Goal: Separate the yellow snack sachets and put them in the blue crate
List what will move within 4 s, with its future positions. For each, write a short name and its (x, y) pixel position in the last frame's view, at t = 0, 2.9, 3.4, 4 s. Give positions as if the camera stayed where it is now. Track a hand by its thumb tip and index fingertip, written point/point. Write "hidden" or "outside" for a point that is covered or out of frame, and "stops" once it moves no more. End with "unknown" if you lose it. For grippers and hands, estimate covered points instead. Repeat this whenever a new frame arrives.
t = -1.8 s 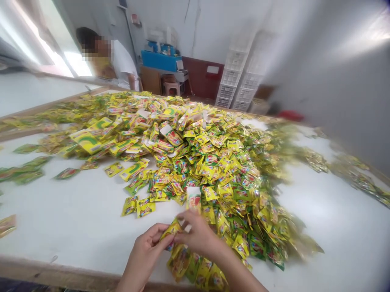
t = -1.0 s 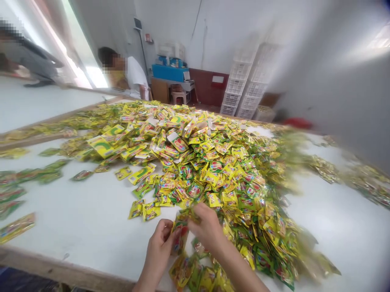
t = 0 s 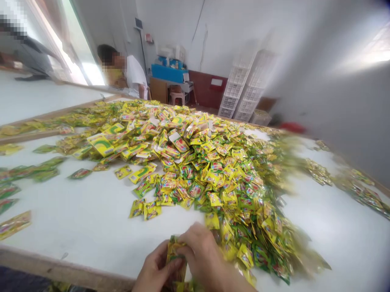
bunch of yellow and green sachets: hidden (199, 209) (199, 214) (216, 215)
yellow snack sachet: (152, 210) (152, 210) (171, 206) hidden
right hand: (184, 249)/(179, 248) (204, 212)/(199, 209) (196, 215)/(198, 214) (216, 211)/(217, 210)

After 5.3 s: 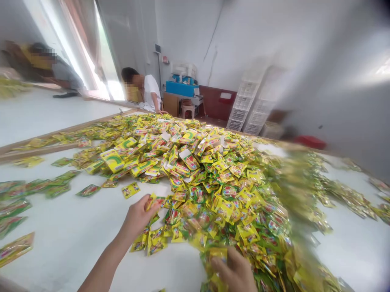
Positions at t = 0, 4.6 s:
left hand: (162, 206)/(159, 208) (177, 215)/(175, 218)
right hand: (214, 250)/(212, 248) (221, 279)/(218, 269)

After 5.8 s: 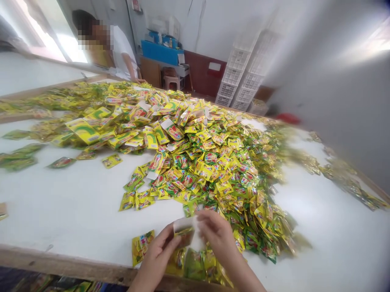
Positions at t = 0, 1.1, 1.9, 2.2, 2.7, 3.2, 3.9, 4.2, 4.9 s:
small yellow-green snack box: (157, 163) (157, 163) (157, 163) (157, 163) (157, 163) (157, 163) (157, 163) (157, 161) (189, 241)
bunch of yellow and green sachets: hidden hidden (185, 263) (185, 263) (196, 260) (161, 244) (183, 225) (195, 221) (210, 211)
right hand: (195, 225)/(192, 222) (192, 230)/(190, 227) (190, 215)/(184, 210) (194, 214)/(185, 212) (198, 248)/(197, 249) (166, 239)/(171, 237) (179, 219)/(180, 223) (196, 216)/(196, 219) (208, 216)/(206, 213)

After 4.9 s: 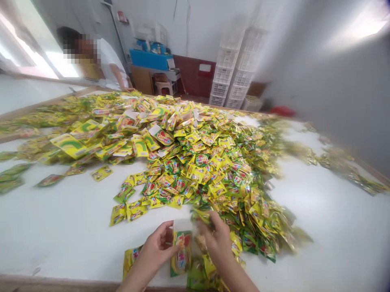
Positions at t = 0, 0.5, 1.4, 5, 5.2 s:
small yellow-green snack box: (182, 251) (182, 271) (178, 272) hidden hidden
small yellow-green snack box: (140, 147) (140, 147) (140, 147) (135, 148) (170, 208)
bunch of yellow and green sachets: (203, 217) (186, 248) hidden hidden hidden
left hand: (181, 242)/(179, 224) (185, 261)/(184, 248) (187, 265)/(190, 245) (141, 156)/(139, 156) (162, 214)/(163, 212)
right hand: (199, 223)/(198, 220) (193, 252)/(191, 255) (184, 260)/(179, 269) (193, 239)/(188, 230) (200, 215)/(200, 210)

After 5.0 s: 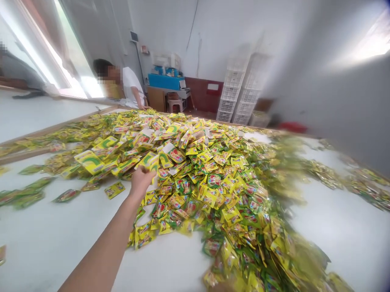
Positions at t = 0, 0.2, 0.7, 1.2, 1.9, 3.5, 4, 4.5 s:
small yellow-green snack box: (151, 165) (185, 235) (200, 275) outside outside outside hidden hidden
bunch of yellow and green sachets: hidden (222, 246) (206, 257) (198, 283) (193, 290) hidden hidden hidden
left hand: (156, 173)/(154, 173) (175, 242)/(176, 240) (203, 269)/(196, 259) outside outside/(202, 290) outside unknown
right hand: (210, 278)/(203, 265) (219, 250)/(218, 243) (213, 265)/(216, 270) (204, 288)/(199, 287) (200, 285)/outside outside (190, 213)/(187, 210) (186, 253)/(189, 244)

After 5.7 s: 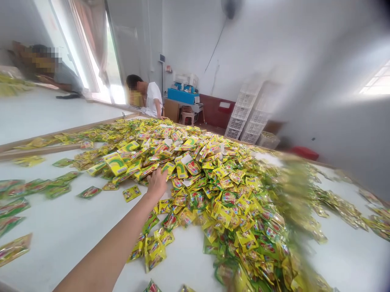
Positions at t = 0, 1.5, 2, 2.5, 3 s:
small yellow-green snack box: (165, 171) outside outside outside outside
left hand: (170, 175)/(168, 170) outside/(171, 275) outside/(171, 286) outside outside

